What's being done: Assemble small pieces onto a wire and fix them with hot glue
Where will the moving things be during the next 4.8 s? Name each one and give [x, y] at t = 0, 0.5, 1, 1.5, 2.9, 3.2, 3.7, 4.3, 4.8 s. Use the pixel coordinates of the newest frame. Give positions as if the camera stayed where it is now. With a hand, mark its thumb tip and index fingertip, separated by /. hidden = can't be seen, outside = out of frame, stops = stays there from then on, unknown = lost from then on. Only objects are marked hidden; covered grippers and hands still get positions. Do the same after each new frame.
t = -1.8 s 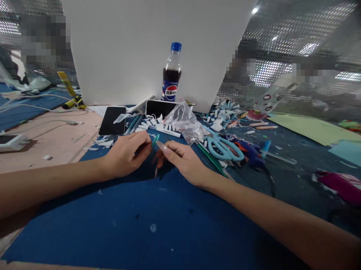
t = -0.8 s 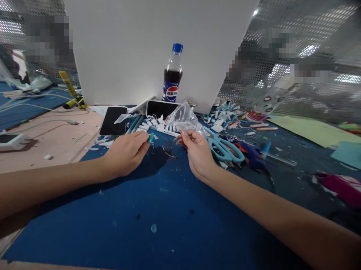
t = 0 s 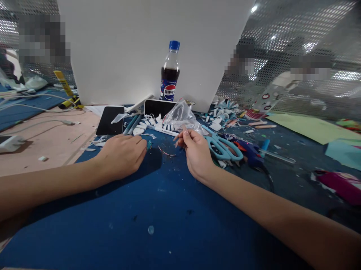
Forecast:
thin beaded wire: [168, 154] [168, 154] [167, 154] [163, 152] [162, 150] [161, 150] stops
left hand: [146, 148]/[138, 152] [136, 155]/[139, 157] [145, 154]/[141, 160] [153, 143]/[150, 154] [153, 144]/[148, 153] stops
right hand: [183, 127]/[179, 138] [181, 129]/[177, 140] [179, 129]/[175, 141] [171, 142]/[171, 157] [167, 148]/[168, 161] [167, 148]/[169, 163] [168, 148]/[168, 161] [167, 149]/[168, 163] [163, 154]/[165, 165]

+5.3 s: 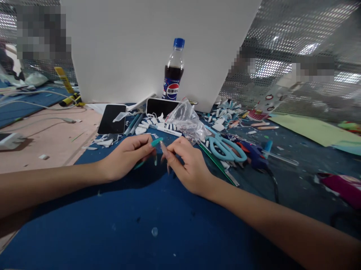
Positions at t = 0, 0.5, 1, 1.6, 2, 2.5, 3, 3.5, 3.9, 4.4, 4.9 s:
thin beaded wire: [161, 152] [165, 152] [165, 151] [163, 152] [165, 163] [170, 164] stops
left hand: [157, 144]/[150, 157] [142, 140]/[141, 150] [146, 143]/[140, 152] [146, 142]/[142, 151] [149, 143]/[141, 153] [146, 138]/[142, 138] [145, 134]/[140, 129] [148, 138]/[142, 133] [153, 145]/[145, 135] [151, 143]/[144, 139] [147, 148]/[150, 149]
right hand: [165, 151]/[168, 166] [167, 147]/[169, 161] [171, 142]/[167, 148] [161, 156]/[155, 152] [166, 150]/[167, 162] [180, 135]/[178, 149] [178, 136]/[179, 151] stops

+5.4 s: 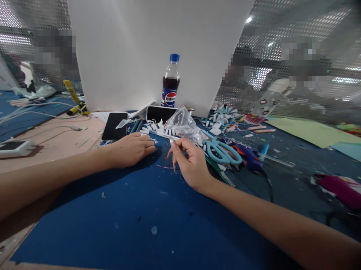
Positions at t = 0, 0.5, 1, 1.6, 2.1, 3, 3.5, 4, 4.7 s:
left hand: [148, 153]/[148, 154] [152, 139]/[145, 149] [155, 145]/[150, 152] stops
right hand: [172, 143]/[175, 159] [174, 145]/[174, 159] [172, 151]/[173, 163] [173, 151]/[174, 164] [172, 151]/[173, 163] [171, 151]/[172, 165] [172, 151]/[173, 164] [171, 150]/[173, 164] [167, 156]/[169, 167]

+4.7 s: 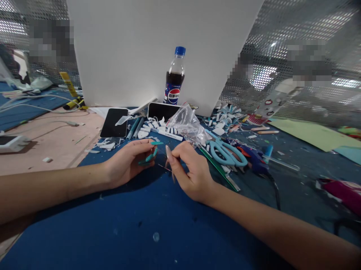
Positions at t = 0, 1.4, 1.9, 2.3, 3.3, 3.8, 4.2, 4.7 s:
thin beaded wire: [166, 169] [165, 161] [166, 165] [168, 165] stops
left hand: [156, 146]/[154, 151] [149, 149]/[147, 157] [152, 150]/[148, 158] [154, 150]/[146, 150] [148, 150]/[151, 151] [149, 151]/[151, 153] [159, 143]/[153, 151] [161, 147]/[159, 151]
right hand: [171, 157]/[172, 169] [169, 153]/[162, 140] [168, 156]/[170, 172] [173, 148]/[176, 169] [172, 150]/[175, 172] [171, 150]/[174, 172] [176, 147]/[177, 168] [178, 148]/[176, 167]

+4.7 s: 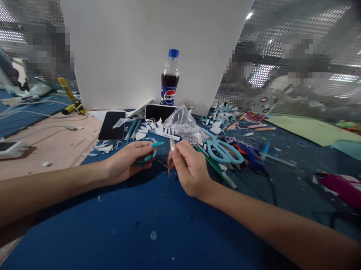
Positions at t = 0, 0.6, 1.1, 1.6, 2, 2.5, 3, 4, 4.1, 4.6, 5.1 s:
left hand: [158, 147]/[156, 151] [158, 149]/[157, 153] [159, 149]/[158, 153] [159, 149]/[158, 153] [159, 150]/[157, 153] [158, 148]/[158, 151] [158, 149]/[154, 155] [144, 147]/[143, 154] [146, 148]/[144, 155] [147, 141]/[146, 144] [151, 145]/[148, 141]
right hand: [173, 147]/[172, 166] [170, 150]/[171, 168] [170, 149]/[170, 167] [170, 149]/[171, 167] [169, 149]/[170, 166] [166, 152]/[171, 169] [164, 153]/[168, 170] [166, 149]/[164, 159] [160, 157]/[159, 162] [165, 151]/[170, 170] [177, 135]/[177, 154]

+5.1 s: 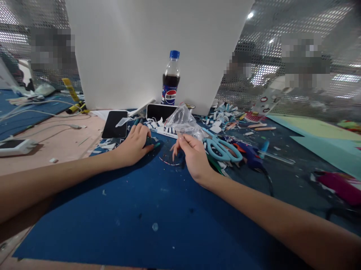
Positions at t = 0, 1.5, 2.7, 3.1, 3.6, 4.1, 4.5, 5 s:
left hand: [153, 143]/[150, 139] [166, 170]/[162, 166] [142, 128]/[136, 134] [140, 126]/[137, 132] [141, 124]/[138, 132] [155, 162]/[147, 168] [161, 182]/[156, 192] [157, 141]/[150, 153]
right hand: [178, 133]/[178, 152] [180, 132]/[180, 147] [182, 133]/[181, 148] [181, 133]/[181, 149] [180, 133]/[180, 150] [184, 132]/[182, 150] [184, 132]/[182, 149] [176, 147]/[173, 166]

